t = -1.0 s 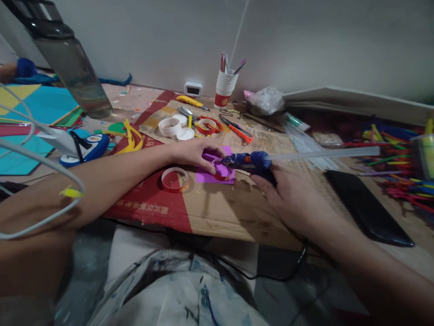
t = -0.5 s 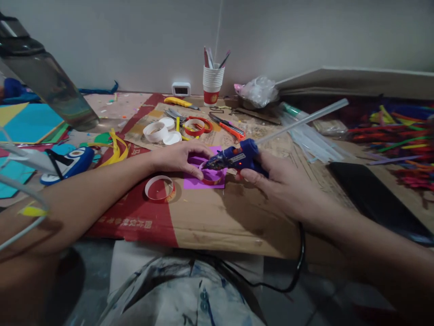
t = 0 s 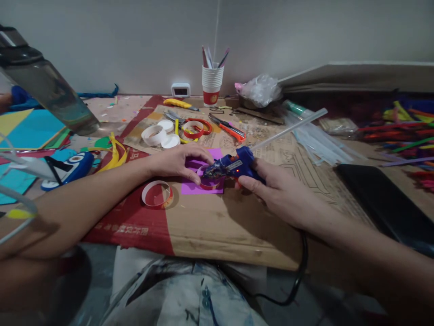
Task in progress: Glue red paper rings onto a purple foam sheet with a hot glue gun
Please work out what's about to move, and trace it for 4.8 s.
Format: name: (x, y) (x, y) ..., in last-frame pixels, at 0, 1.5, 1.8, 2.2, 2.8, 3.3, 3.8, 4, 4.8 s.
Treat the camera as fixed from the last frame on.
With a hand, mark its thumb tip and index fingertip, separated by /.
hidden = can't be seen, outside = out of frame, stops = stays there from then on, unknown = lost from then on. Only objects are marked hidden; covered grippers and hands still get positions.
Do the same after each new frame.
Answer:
right hand: (239, 175)/(242, 182) (238, 174)/(244, 183) (239, 177)/(243, 183) (238, 176)/(242, 182) (237, 179)/(244, 183) (239, 175)/(244, 184) (245, 176)/(252, 188) (240, 174)/(245, 186) (237, 174)/(240, 184)

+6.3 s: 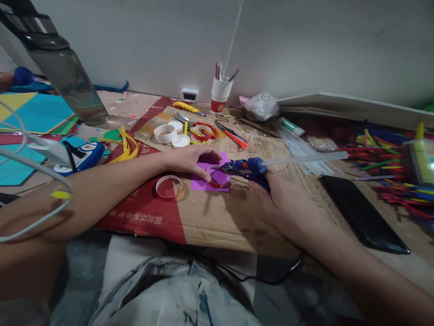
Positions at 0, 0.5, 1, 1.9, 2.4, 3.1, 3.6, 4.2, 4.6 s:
blue hot glue gun: (249, 169) (257, 168) (254, 172) (261, 164) (271, 167) (271, 170) (257, 155) (254, 158) (252, 159)
purple foam sheet: (210, 173) (210, 173) (211, 173) (216, 175) (221, 182) (218, 179) stops
red paper ring: (218, 177) (218, 176) (215, 178) (228, 173) (234, 176) (227, 169) (220, 165) stops
left hand: (210, 182)/(221, 162) (209, 158)/(214, 156) (217, 165)/(212, 155) (203, 157)/(198, 150) (224, 183)/(254, 156) (211, 175)/(218, 158) (208, 170)/(201, 159) (214, 172)/(229, 159) (214, 171)/(226, 159)
right hand: (250, 180)/(249, 179) (258, 181)/(255, 178) (255, 183)/(251, 179) (263, 175)/(259, 171) (274, 176)/(274, 177) (273, 179)/(270, 179) (257, 164)/(255, 155) (256, 167)/(254, 166) (253, 168)/(250, 163)

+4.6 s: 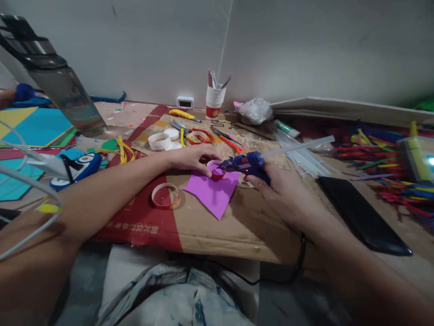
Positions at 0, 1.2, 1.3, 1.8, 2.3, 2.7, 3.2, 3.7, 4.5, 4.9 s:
blue hot glue gun: (248, 164) (243, 159) (241, 159) (238, 161) (239, 161) (238, 161) stops
left hand: (211, 177)/(222, 164) (209, 176)/(220, 163) (209, 176)/(220, 164) (209, 178)/(220, 164) (209, 175)/(218, 163) (209, 167)/(217, 164) (208, 168)/(217, 163) (207, 169)/(217, 163) stops
right hand: (248, 174)/(246, 168) (244, 168)/(245, 169) (242, 167)/(243, 168) (239, 170)/(238, 169) (240, 169)/(237, 168) (240, 170)/(237, 167) (238, 171)/(235, 169) (238, 171)/(236, 175) (238, 171)/(236, 169) (240, 173)/(239, 176)

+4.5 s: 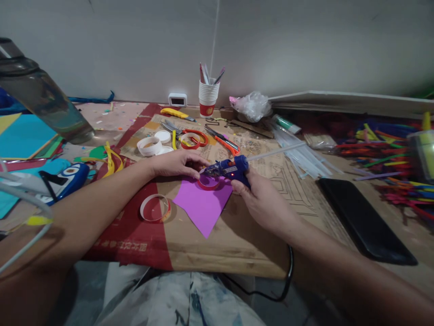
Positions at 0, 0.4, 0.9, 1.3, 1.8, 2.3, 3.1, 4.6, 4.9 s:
blue hot glue gun: (231, 169) (232, 171) (230, 169) (235, 168) (229, 172) (230, 171) (234, 172) (239, 171) (239, 170)
left hand: (200, 177)/(210, 169) (200, 178)/(211, 168) (200, 178)/(211, 168) (200, 179)/(210, 168) (200, 178)/(210, 169) (200, 178)/(210, 169) (201, 180)/(212, 170) (194, 182)/(195, 175) (194, 178)/(195, 177)
right hand: (232, 178)/(230, 175) (234, 181)/(233, 183) (232, 177)/(230, 178) (235, 178)/(235, 176) (231, 182)/(229, 178) (232, 179)/(230, 176) (234, 182)/(237, 183) (237, 181)/(241, 184) (239, 179)/(240, 179)

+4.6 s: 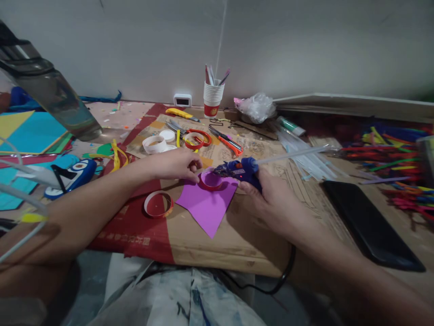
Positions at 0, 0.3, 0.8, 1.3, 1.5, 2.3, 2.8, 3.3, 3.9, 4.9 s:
blue hot glue gun: (242, 170) (242, 169) (240, 168) (240, 169) (242, 167) (250, 161) (243, 168) (243, 167) (247, 165) (236, 167)
purple foam sheet: (208, 201) (211, 201) (213, 201) (218, 202) (218, 202) (223, 176) (225, 176) (222, 167) (232, 153) (233, 152)
red paper ring: (211, 180) (212, 180) (210, 181) (212, 183) (212, 183) (213, 162) (214, 165) (210, 158) (215, 156) (219, 156)
left hand: (197, 180)/(199, 173) (197, 177)/(198, 176) (199, 169)/(202, 175) (201, 170)/(203, 174) (202, 169)/(199, 173) (211, 146)/(201, 155) (210, 155)/(214, 156) (204, 149)/(206, 152) (206, 147)/(215, 146) (211, 151)/(219, 144)
right hand: (240, 180)/(244, 183) (242, 179)/(243, 178) (240, 178)/(239, 178) (242, 177)/(244, 182) (243, 176)/(244, 181) (248, 173)/(247, 171) (246, 177)/(241, 175) (245, 177)/(240, 163) (247, 175)/(242, 162) (242, 178)/(235, 167)

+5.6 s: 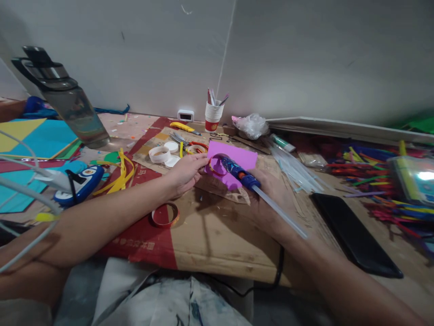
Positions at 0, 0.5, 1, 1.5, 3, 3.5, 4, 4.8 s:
blue hot glue gun: (240, 174) (239, 175) (234, 182) (233, 182) (235, 178) (230, 179) (234, 178) (229, 179)
purple foam sheet: (231, 162) (230, 161) (232, 152) (231, 151) (224, 159) stops
left hand: (213, 161)/(221, 156) (212, 160)/(220, 156) (211, 149)/(215, 147) (216, 153)/(212, 148) (211, 155)/(215, 154) (213, 156)/(217, 157) stops

